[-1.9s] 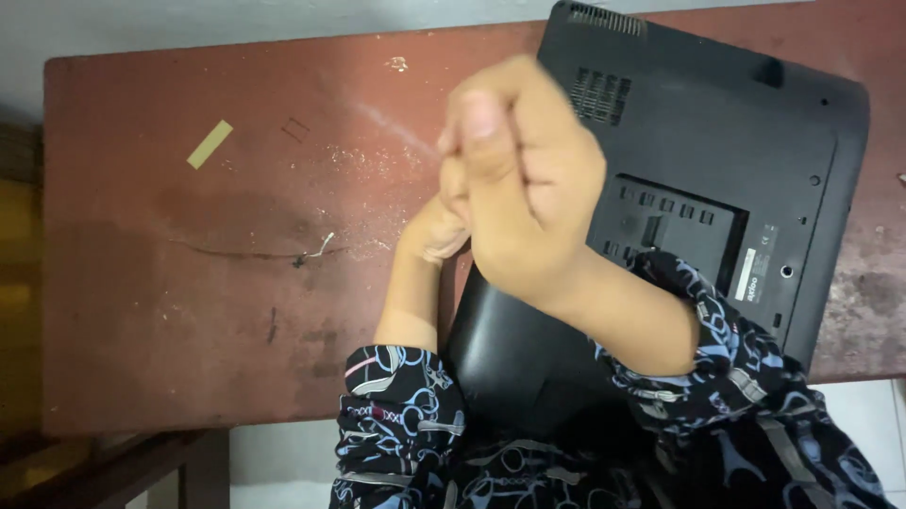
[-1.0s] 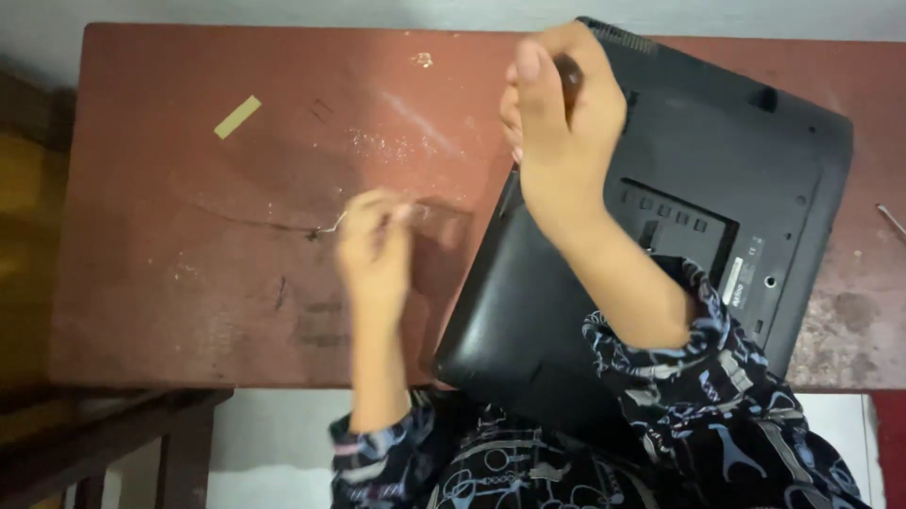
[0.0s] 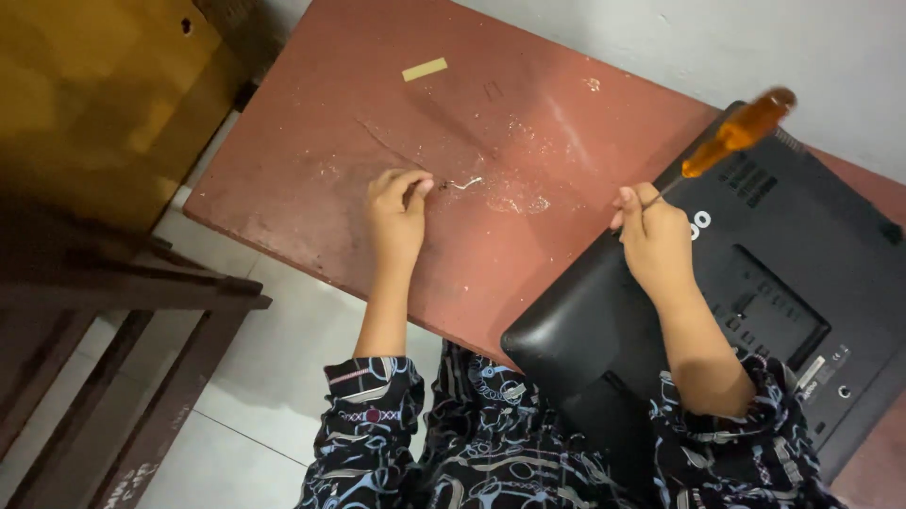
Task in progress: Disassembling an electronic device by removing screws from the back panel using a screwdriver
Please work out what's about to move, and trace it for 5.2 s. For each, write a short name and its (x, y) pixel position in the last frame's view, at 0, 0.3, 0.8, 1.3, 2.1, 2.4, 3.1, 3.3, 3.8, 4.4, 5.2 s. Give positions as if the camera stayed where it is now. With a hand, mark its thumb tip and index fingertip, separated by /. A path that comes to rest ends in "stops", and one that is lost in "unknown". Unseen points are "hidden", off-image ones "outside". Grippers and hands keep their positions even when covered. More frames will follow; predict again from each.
black Axioo all-in-one computer: (729, 304) (729, 304) (706, 313) (652, 299) (677, 333) (681, 360) (726, 335) (726, 335) (726, 335) (726, 335) (725, 321)
orange-handled screwdriver: (704, 158) (851, 344) (746, 504) (775, 423) hidden hidden (727, 435) (738, 283) (680, 260) (675, 262) (619, 233)
left hand: (430, 182)/(429, 178) (513, 215)/(517, 216) (641, 225)/(640, 227) (575, 298)/(578, 302) (639, 426)/(635, 432) (643, 453)/(640, 458) (558, 329)/(559, 327) (521, 306)/(519, 297) (522, 303)/(519, 296) (465, 285)/(467, 273) (493, 288)/(506, 277)
right hand: (629, 188)/(618, 211) (770, 257)/(733, 258) (760, 424)/(760, 396) (801, 350)/(811, 328) (888, 387)/(882, 356) outside (699, 408)/(664, 344) (666, 253)/(609, 316) (624, 238)/(579, 298) (611, 233)/(572, 286) (537, 231)/(537, 279)

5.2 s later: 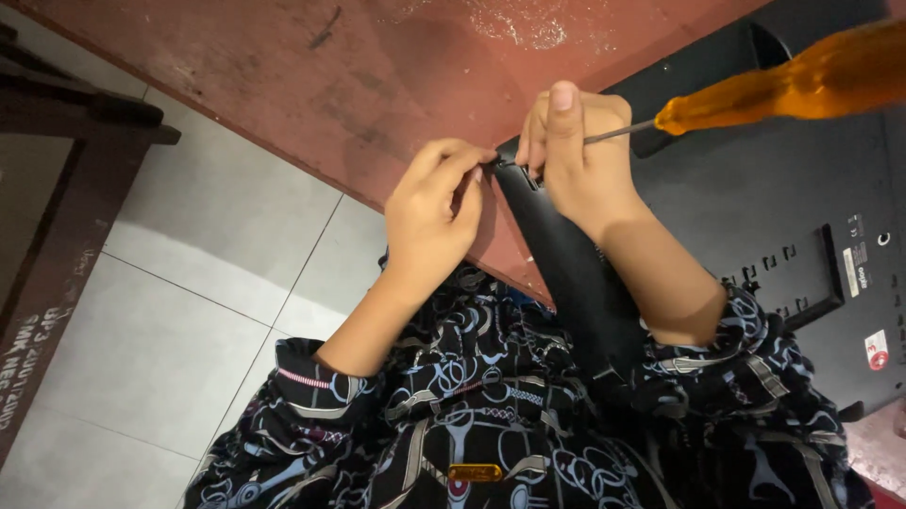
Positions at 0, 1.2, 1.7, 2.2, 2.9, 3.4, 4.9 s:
orange-handled screwdriver: (694, 113) (660, 102) (617, 147) (642, 122) (594, 113) (548, 98) (658, 97)
left hand: (472, 172)/(492, 158) (498, 168)/(501, 163) (498, 169)/(504, 160) (501, 165)/(510, 160) stops
right hand: (562, 91)/(539, 169) (516, 161)/(510, 156) (513, 172)/(504, 161) (520, 168)/(514, 151) (516, 164)/(508, 164) (513, 173)/(503, 155) (574, 132)/(558, 89)

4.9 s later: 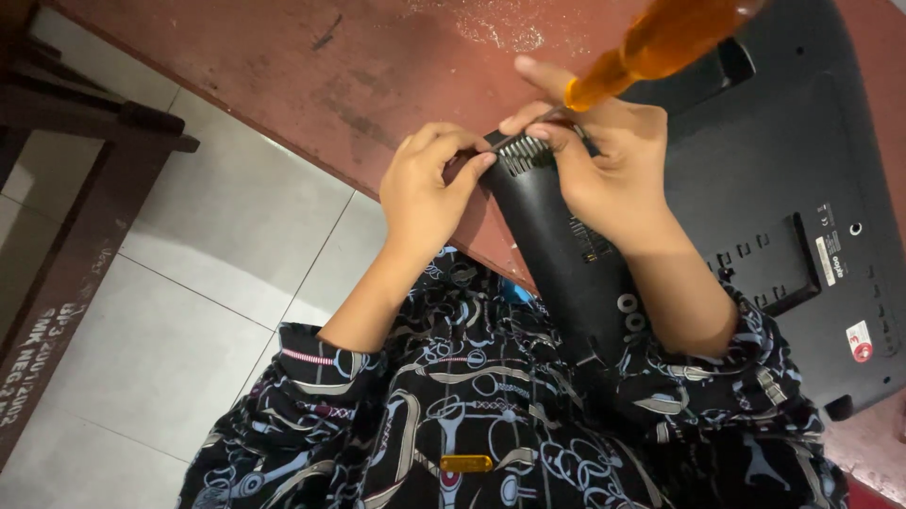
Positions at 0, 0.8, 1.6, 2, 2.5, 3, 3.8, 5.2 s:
orange-handled screwdriver: (609, 76) (592, 75) (580, 105) (595, 105) (591, 99) (605, 72) (582, 81) (576, 86)
right hand: (539, 111)/(521, 71) (539, 126)/(507, 106) (522, 130)/(511, 140) (523, 130)/(501, 128) (518, 133)/(493, 127) (520, 117)/(514, 131) (523, 125)/(507, 137) (503, 129)/(516, 136)

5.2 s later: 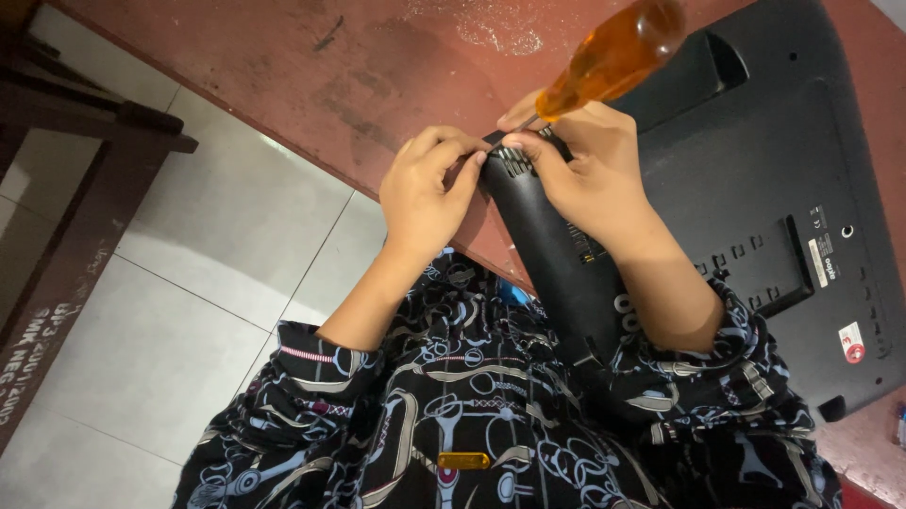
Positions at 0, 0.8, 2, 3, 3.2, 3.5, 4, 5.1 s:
orange-handled screwdriver: (573, 88) (579, 84) (566, 85) (576, 95) (580, 85) (575, 92) (568, 73) (552, 82)
left hand: (480, 152)/(487, 150) (455, 159)/(474, 139) (480, 156)/(485, 151) stops

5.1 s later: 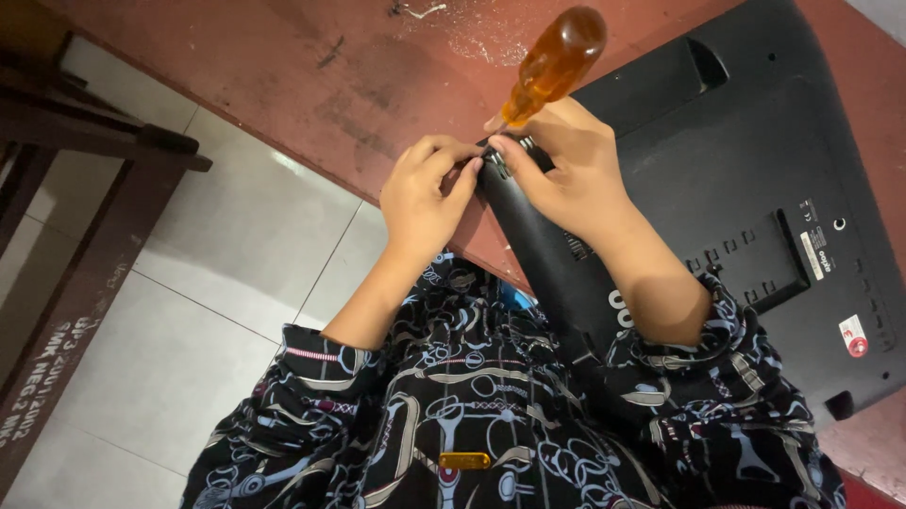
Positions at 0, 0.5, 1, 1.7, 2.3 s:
orange-handled screwdriver: (534, 91) (527, 91) (518, 101) (439, 66) (501, 145)
right hand: (498, 134)/(493, 130) (490, 134)/(499, 137) (486, 141)/(495, 143) (469, 162)/(475, 133) (476, 161)/(479, 164)

